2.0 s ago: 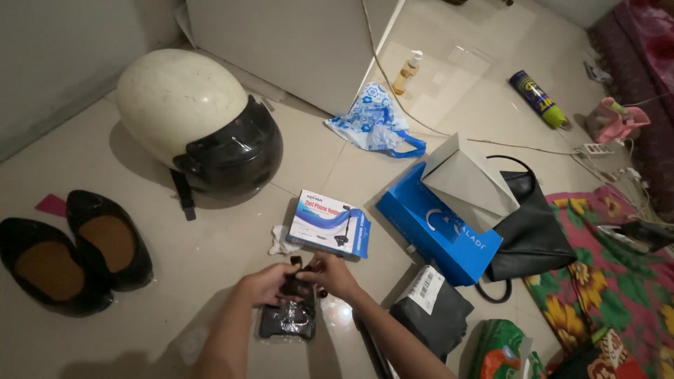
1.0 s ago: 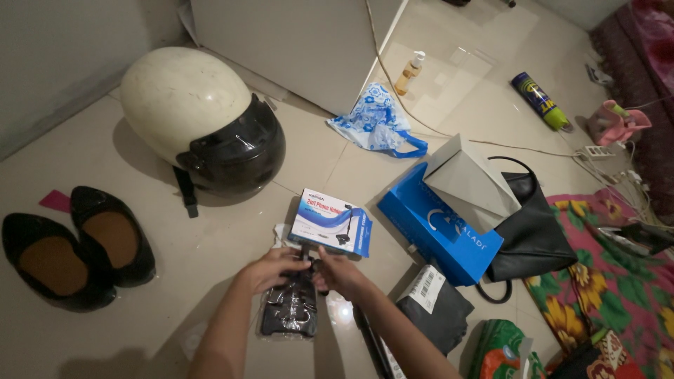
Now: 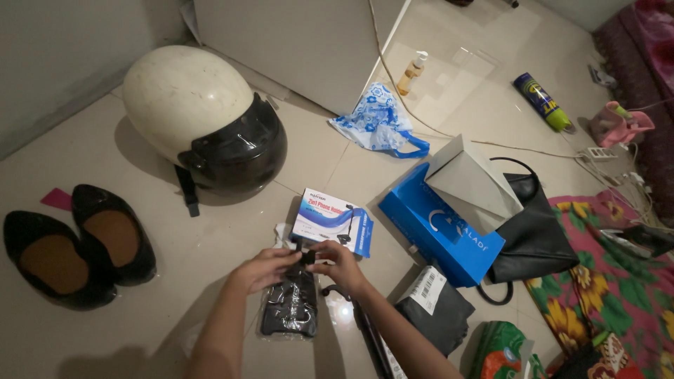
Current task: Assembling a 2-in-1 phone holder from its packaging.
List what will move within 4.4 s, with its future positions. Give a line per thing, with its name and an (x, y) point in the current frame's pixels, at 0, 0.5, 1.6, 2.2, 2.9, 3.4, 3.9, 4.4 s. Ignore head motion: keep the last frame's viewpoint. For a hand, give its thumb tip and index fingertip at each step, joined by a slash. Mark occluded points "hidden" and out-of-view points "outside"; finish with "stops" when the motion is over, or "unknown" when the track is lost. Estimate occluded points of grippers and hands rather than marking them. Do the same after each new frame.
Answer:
black phone clamp: (300, 259) (299, 265) (299, 288) (298, 286) (306, 291) stops
left hand: (299, 255)/(301, 257) (303, 252)/(304, 256) (294, 276)/(306, 284) (294, 276)/(305, 281) (307, 285)/(302, 282) (301, 274)/(309, 280) (304, 276)/(311, 281) (307, 279)/(311, 283)
right hand: (309, 270)/(312, 251) (298, 270)/(302, 251) (315, 290)/(316, 280) (307, 298)/(311, 281) (318, 297)/(318, 280) (322, 294)/(315, 276) (324, 292)/(315, 273) (317, 289)/(321, 282)

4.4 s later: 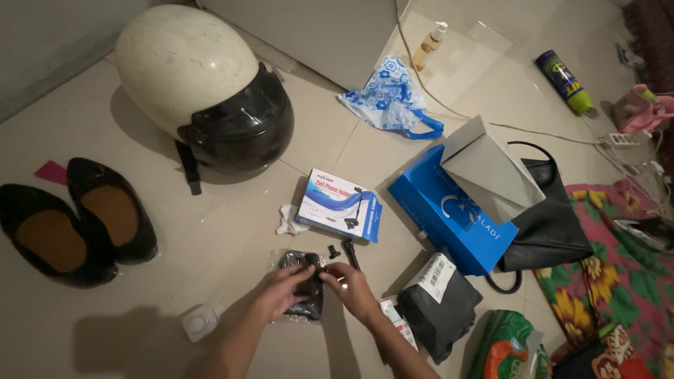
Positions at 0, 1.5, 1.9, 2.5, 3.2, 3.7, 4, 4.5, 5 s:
black phone clamp: (310, 276) (311, 276) (310, 277) (312, 278) (311, 277) (311, 276) (311, 279) (311, 280) (323, 281)
left hand: (311, 267)/(315, 270) (310, 267)/(315, 271) (312, 270)/(317, 272) (312, 275)/(314, 270) (312, 271)/(315, 269) (314, 272)/(318, 271) (314, 277)/(313, 269) (318, 282)/(315, 270) (328, 298)/(323, 274)
right hand: (322, 278)/(325, 270) (339, 259)/(333, 254) (339, 263)/(335, 283) (330, 269)/(330, 281) (321, 290)/(320, 270) (319, 287)/(319, 270) (332, 264)/(326, 277) (325, 277)/(320, 285) (334, 281)/(330, 298)

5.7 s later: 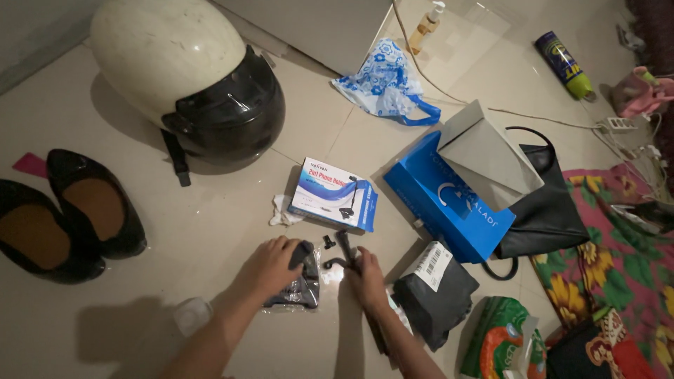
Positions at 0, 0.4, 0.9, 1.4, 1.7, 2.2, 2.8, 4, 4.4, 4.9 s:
black phone clamp: (300, 255) (300, 256) (291, 271) stops
black telescopic rod: (358, 282) (351, 290) (332, 294) (337, 287) (321, 295) (324, 277) (319, 267) (332, 271) stops
small black locking nut: (341, 236) (333, 231) (318, 231) (316, 220) (311, 222) (300, 204) (307, 202) (313, 202) (309, 202) (307, 204)
left hand: (301, 267)/(296, 242) (313, 256)/(298, 225) (323, 238)/(319, 228) (322, 228)/(318, 217) (309, 214)/(314, 221) (300, 191)/(302, 198) (313, 202)/(303, 205) (326, 208)/(316, 209) (322, 209)/(308, 207) (322, 209)/(306, 208)
right hand: (348, 270)/(358, 247) (339, 261)/(340, 257) (329, 254)/(323, 255) (325, 242)/(318, 240) (312, 236)/(307, 240) (300, 215)/(305, 212) (306, 233)/(310, 232) (313, 229)/(323, 228) (313, 236)/(325, 234) (315, 234)/(320, 228)

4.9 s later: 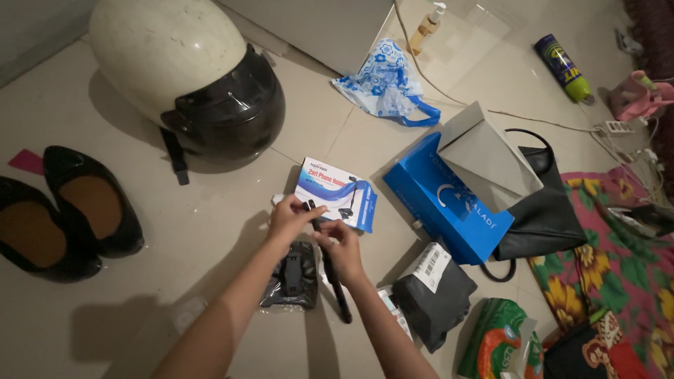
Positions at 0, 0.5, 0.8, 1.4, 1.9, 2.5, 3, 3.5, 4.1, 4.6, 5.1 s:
black phone clamp: (293, 272) (293, 272) (293, 272) (293, 272) (295, 254) (295, 228) (278, 236) (298, 231) (323, 225) (319, 225) (305, 218)
black telescopic rod: (331, 268) (334, 280) (344, 284) (339, 289) (332, 286) (324, 282) (322, 279) (317, 288) (314, 291) (317, 293) (320, 290)
small black locking nut: (309, 205) (304, 202) (306, 221) hidden hidden hidden hidden hidden hidden hidden hidden
left hand: (323, 211)/(307, 209) (315, 206)/(313, 205) (309, 214)/(315, 216) (306, 233)/(295, 236) (302, 240)/(302, 231) (288, 211)/(307, 204) (285, 213)/(302, 222) (292, 216)/(304, 216) (311, 231)/(311, 218) (312, 224)/(308, 211) (299, 210)/(304, 217)
right hand: (316, 235)/(321, 229) (329, 228)/(320, 227) (334, 227)/(327, 229) (338, 229)/(337, 231) (329, 235)/(325, 226) (312, 242)/(308, 228) (313, 237)/(305, 226) (306, 242)/(313, 228) (337, 231)/(326, 225) (330, 234)/(318, 235) (331, 229)/(333, 228)

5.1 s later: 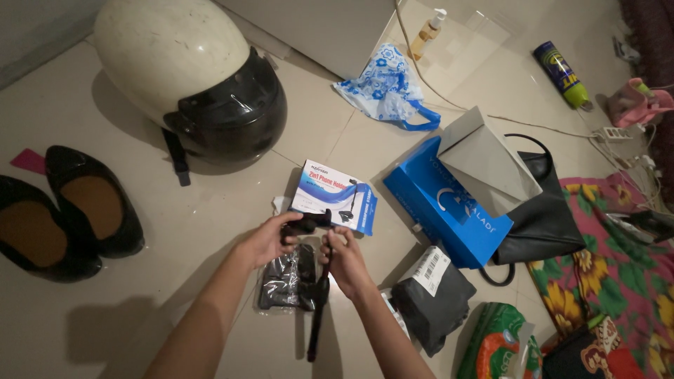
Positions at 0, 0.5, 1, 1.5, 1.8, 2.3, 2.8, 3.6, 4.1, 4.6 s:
black phone clamp: (307, 223) (309, 223) (315, 211) (320, 211) (331, 200) (343, 197) (335, 187) stops
black telescopic rod: (320, 295) (337, 282) (340, 258) (343, 258) (364, 266) (337, 261) (345, 258) (341, 256) stops
left hand: (299, 215)/(305, 222) (302, 215)/(300, 221) (305, 205)/(310, 211) (312, 206)/(310, 212) (325, 207)/(329, 200) (339, 208)/(346, 196) (331, 203)/(337, 182) (335, 201)/(339, 178) (338, 191)/(336, 179) (334, 196)/(335, 179)
right hand: (332, 233)/(333, 233) (314, 243)/(323, 232) (323, 236)/(327, 231) (325, 233)/(330, 227) (334, 225)/(336, 219) (349, 218)/(341, 215) (341, 216)/(339, 213) (348, 214)/(344, 208) (346, 214)/(346, 211) (348, 214)/(351, 208)

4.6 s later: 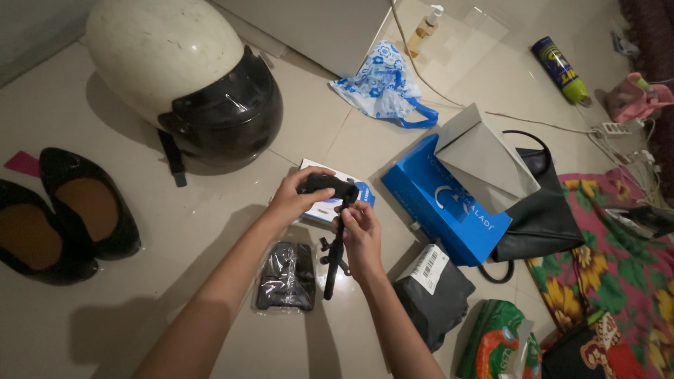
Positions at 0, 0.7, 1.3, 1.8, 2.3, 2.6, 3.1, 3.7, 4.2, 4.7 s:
black phone clamp: (331, 187) (295, 211) (301, 256) (290, 257) (293, 276) stops
black telescopic rod: (335, 253) (332, 271) (336, 268) (330, 290) (321, 271) (334, 251) (317, 219) (304, 257) (274, 210) (266, 184)
left hand: (332, 193)/(333, 176) (288, 195)/(291, 211) (307, 251)/(299, 241) (294, 258)/(291, 245) (307, 233)/(306, 227) (329, 260)/(327, 253) (321, 218)/(308, 225) (306, 258)/(300, 269) (287, 233)/(281, 231) (278, 202)/(277, 203)
right hand: (347, 211)/(349, 205) (353, 229)/(346, 252) (366, 238)/(352, 257) (340, 236)/(328, 245) (338, 210)/(327, 217) (351, 188)/(346, 198) (334, 194)/(325, 201) (325, 229)/(316, 237) (343, 210)/(366, 207) (357, 217)/(356, 206)

